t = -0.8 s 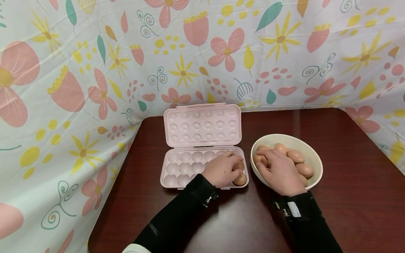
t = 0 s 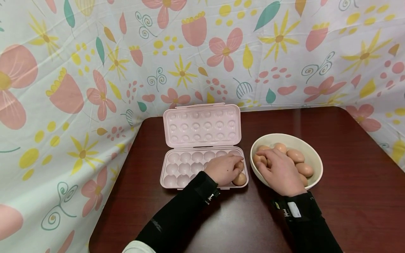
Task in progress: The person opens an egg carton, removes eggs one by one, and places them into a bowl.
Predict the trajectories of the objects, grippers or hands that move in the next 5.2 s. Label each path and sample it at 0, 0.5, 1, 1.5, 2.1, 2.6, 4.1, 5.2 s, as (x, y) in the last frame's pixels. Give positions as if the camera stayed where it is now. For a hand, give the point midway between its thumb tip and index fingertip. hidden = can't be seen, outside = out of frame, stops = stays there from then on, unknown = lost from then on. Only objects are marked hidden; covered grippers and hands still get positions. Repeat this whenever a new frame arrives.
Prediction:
brown egg: (239, 166) (238, 167) (237, 165) (231, 161) (239, 161) (246, 164) (269, 171) (267, 172)
left hand: (247, 165) (242, 168) (244, 167) (239, 161) (248, 160) (254, 162) (246, 165) (246, 170)
right hand: (263, 157) (263, 159) (264, 159) (261, 159) (249, 162) (252, 163) (268, 167) (270, 158)

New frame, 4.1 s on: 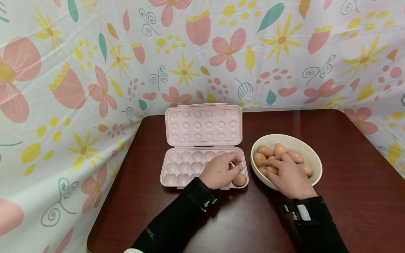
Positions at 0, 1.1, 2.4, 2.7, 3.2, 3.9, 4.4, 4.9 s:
brown egg: (239, 179) (239, 179) (241, 177) (240, 167) (247, 161) (256, 159) (261, 162) (272, 161)
left hand: (248, 165) (247, 169) (250, 176) (250, 164) (254, 160) (263, 159) (265, 160) (263, 164)
right hand: (269, 166) (272, 158) (261, 159) (261, 159) (263, 157) (269, 157) (265, 158) (276, 157)

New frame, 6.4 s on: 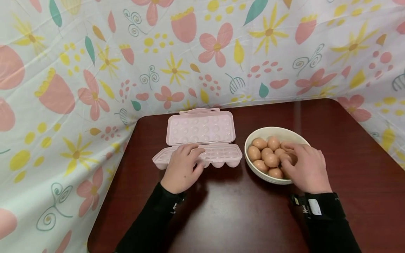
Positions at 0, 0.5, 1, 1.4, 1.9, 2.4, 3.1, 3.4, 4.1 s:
pink plastic egg carton: (199, 143) (198, 144) (197, 146) (197, 146) (197, 145) (196, 157) (196, 160) (198, 164) (199, 163)
left hand: (210, 157) (207, 174) (210, 187) (209, 183) (209, 180) (211, 178) (174, 182) (179, 172) (181, 177)
right hand: (290, 151) (272, 150) (247, 146) (209, 116) (210, 109) (205, 145) (209, 171) (210, 177) (214, 173)

